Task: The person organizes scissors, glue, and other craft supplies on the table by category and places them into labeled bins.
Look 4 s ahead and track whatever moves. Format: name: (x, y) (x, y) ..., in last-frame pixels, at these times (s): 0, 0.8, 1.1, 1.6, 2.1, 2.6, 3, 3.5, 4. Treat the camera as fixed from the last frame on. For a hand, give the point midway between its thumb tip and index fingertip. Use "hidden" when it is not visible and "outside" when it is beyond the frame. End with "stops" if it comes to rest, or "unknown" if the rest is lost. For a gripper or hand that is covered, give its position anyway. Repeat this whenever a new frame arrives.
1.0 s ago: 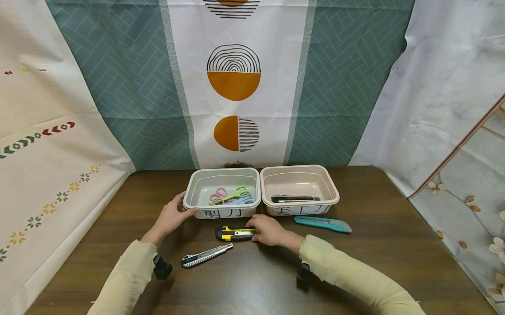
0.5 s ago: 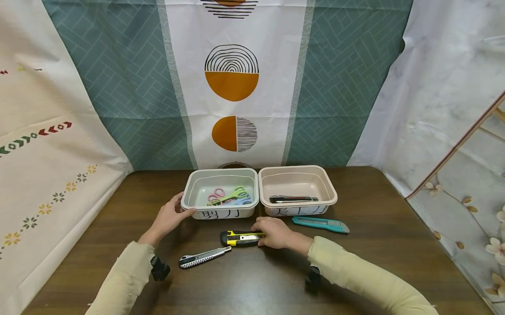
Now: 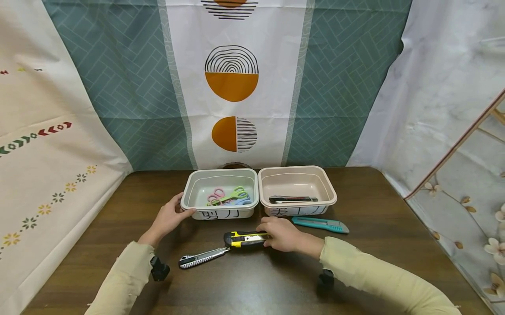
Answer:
yellow and black utility knife: (246, 239) (264, 217) (269, 201) (278, 189) (284, 189) (286, 192) (286, 194) (285, 195) (291, 201)
right hand: (258, 240) (275, 217) (281, 204) (290, 189) (295, 187) (296, 189) (296, 192) (294, 192) (293, 189)

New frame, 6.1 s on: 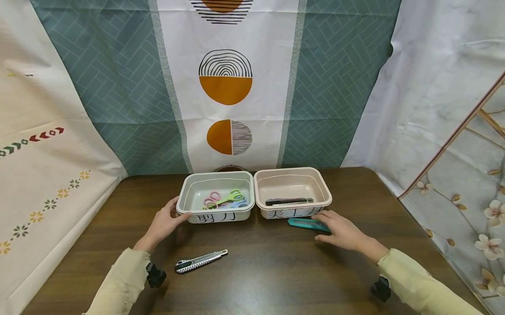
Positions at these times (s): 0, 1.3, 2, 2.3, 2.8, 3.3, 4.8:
teal utility knife: (315, 225) (314, 225) (303, 232) (297, 229) (286, 222) (284, 211) (287, 190)
right hand: (311, 228) (319, 227) (310, 233) (304, 230) (295, 223) (292, 212) (295, 191)

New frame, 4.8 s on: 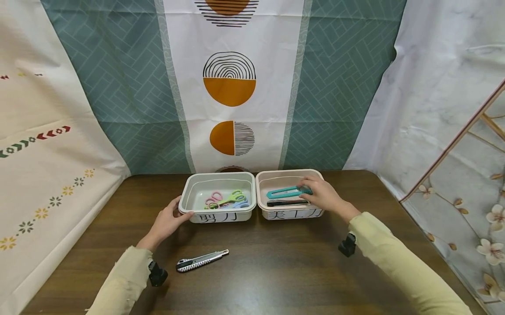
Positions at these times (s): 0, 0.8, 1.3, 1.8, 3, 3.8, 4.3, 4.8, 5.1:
right hand: (296, 192) (293, 191) (292, 192) (292, 190) (278, 198) (238, 228) (216, 245) (211, 253) (209, 257)

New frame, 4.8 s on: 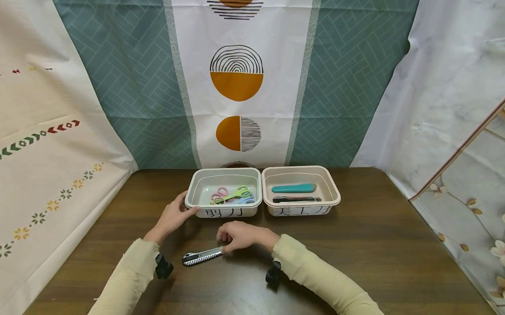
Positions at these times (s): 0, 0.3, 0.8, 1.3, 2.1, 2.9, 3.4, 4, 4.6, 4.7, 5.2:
silver and black utility knife: (208, 255) (208, 255) (207, 255) (212, 255) (231, 246) (254, 216) (266, 199) (284, 187) (294, 183) (294, 183) (291, 187)
right hand: (218, 248) (216, 251) (215, 256) (220, 256) (240, 244) (262, 215) (275, 199) (292, 186) (301, 182) (301, 183) (297, 188)

